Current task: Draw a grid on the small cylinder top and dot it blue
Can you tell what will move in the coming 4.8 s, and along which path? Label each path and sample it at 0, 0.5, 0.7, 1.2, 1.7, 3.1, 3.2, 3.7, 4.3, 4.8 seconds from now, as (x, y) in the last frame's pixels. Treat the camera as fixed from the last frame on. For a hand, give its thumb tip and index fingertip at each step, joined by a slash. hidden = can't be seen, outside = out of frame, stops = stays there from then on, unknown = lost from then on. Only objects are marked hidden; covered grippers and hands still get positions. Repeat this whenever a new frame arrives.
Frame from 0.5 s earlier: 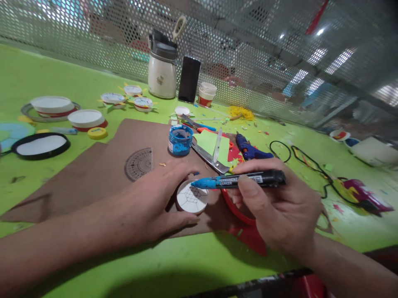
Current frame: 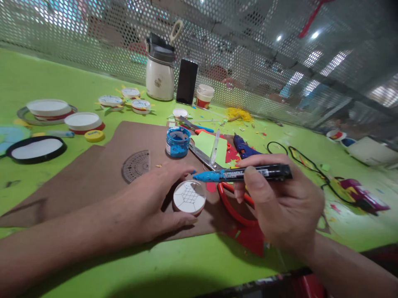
black marker with blue-painted tip: (243, 174) (237, 175) (236, 177) (245, 175) (235, 177) (225, 184) (223, 184) (233, 179) (230, 183) (233, 180)
left hand: (192, 213)/(199, 182) (190, 214)/(201, 180) (191, 214)/(200, 182) (190, 214)/(198, 160) (188, 213)/(199, 157) (191, 217)/(200, 156) (191, 216)/(200, 156) (189, 215)/(202, 157) stops
right hand: (235, 173)/(239, 170) (228, 177)/(233, 170) (227, 179)/(232, 172) (242, 166)/(243, 174) (228, 176)/(231, 175) (214, 191)/(218, 184) (215, 191)/(218, 183) (227, 181)/(229, 175) (219, 186)/(222, 182) (225, 182)/(229, 178)

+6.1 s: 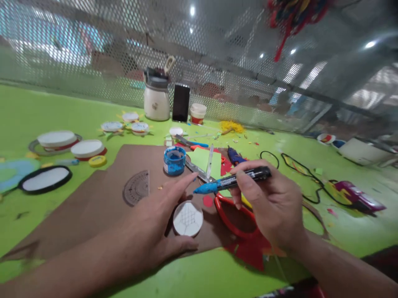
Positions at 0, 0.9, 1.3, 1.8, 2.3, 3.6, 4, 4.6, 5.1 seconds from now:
black marker with blue-painted tip: (232, 180) (180, 141) (184, 145) (185, 149) stops
right hand: (232, 176)/(233, 178) (173, 136)/(182, 143) (175, 144)/(182, 146) (201, 160)/(196, 156) (198, 160)/(192, 158) (170, 169)/(167, 144) (168, 167)/(168, 150) (167, 169)/(167, 149) (202, 161)/(196, 140)

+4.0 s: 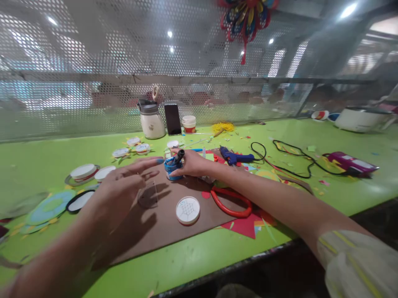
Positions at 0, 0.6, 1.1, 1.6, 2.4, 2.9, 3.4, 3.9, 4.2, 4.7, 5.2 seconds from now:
black marker with blue-painted tip: (178, 158) (178, 158) (178, 158) (178, 159) (176, 154) (176, 158) (189, 139) (204, 169) (201, 176) (198, 185) (201, 187)
left hand: (152, 178)/(162, 166) (151, 177)/(159, 160) (165, 175)/(161, 184) (160, 173)/(173, 177) (179, 183)/(174, 202) (191, 222)/(196, 186) (191, 222)/(200, 182) (194, 222)/(191, 177) (194, 229)/(194, 178) (191, 222)/(194, 177) (190, 223)/(194, 176)
right hand: (171, 176)/(168, 162) (171, 177)/(168, 161) (197, 164)/(189, 148) (174, 167)/(173, 156) (166, 148)/(178, 153) (166, 156)/(179, 160) (187, 124)/(197, 136) (202, 165)/(212, 166) (199, 175)/(202, 178) (197, 190)/(198, 189) (199, 192)/(198, 193)

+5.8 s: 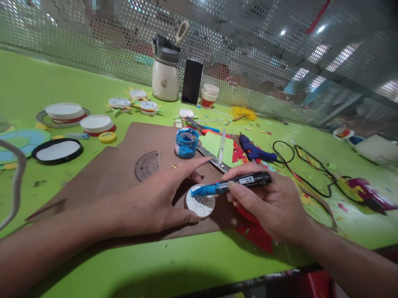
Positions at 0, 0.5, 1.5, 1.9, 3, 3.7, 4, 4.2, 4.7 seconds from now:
black marker with blue-painted tip: (231, 185) (228, 186) (242, 176) (234, 183) (236, 187) (233, 188) (236, 190) (237, 189) (238, 186)
right hand: (222, 187)/(221, 188) (220, 190)/(220, 188) (236, 173)/(233, 178) (226, 187)/(223, 187) (230, 190)/(224, 189) (226, 192)/(223, 190) (228, 192)/(227, 188) (228, 191)/(227, 187) (228, 187)/(227, 186)

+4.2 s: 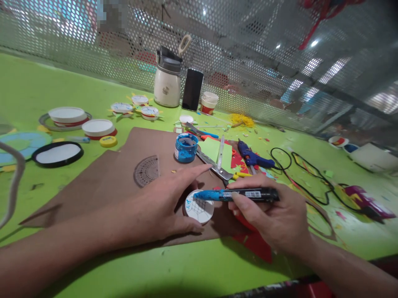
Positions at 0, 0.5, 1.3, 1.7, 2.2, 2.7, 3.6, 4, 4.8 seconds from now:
black marker with blue-painted tip: (236, 195) (237, 192) (233, 195) (231, 192) (236, 194) (227, 133) (193, 133) (203, 128) (213, 123)
left hand: (197, 225)/(211, 166) (198, 215)/(214, 166) (195, 223)/(213, 164) (196, 224)/(212, 164) (195, 225)/(211, 163) (193, 232)/(209, 167) (190, 161)/(178, 127) (191, 163)/(177, 127) (187, 162)/(175, 127)
right hand: (227, 197)/(226, 193) (227, 193)/(226, 192) (225, 195)/(226, 194) (226, 193)/(226, 193) (233, 192)/(231, 194) (224, 126)/(229, 132) (171, 144)/(187, 144) (187, 115)/(203, 130) (212, 103)/(221, 121)

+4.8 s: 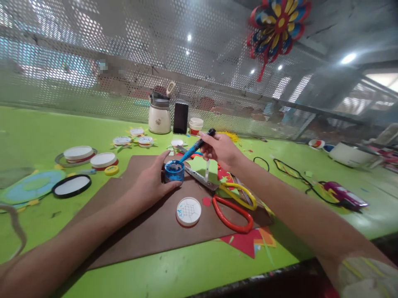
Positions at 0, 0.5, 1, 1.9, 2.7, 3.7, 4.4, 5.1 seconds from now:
black marker with blue-painted tip: (197, 146) (220, 167) (214, 188) (211, 195) (212, 195) (217, 199) (213, 199) (217, 198)
right hand: (194, 131)/(202, 143) (219, 154)/(223, 166) (209, 187)/(213, 190) (206, 198)/(208, 197) (206, 198)/(210, 198) (210, 200)/(212, 197) (207, 202)/(210, 199) (212, 199)/(213, 197)

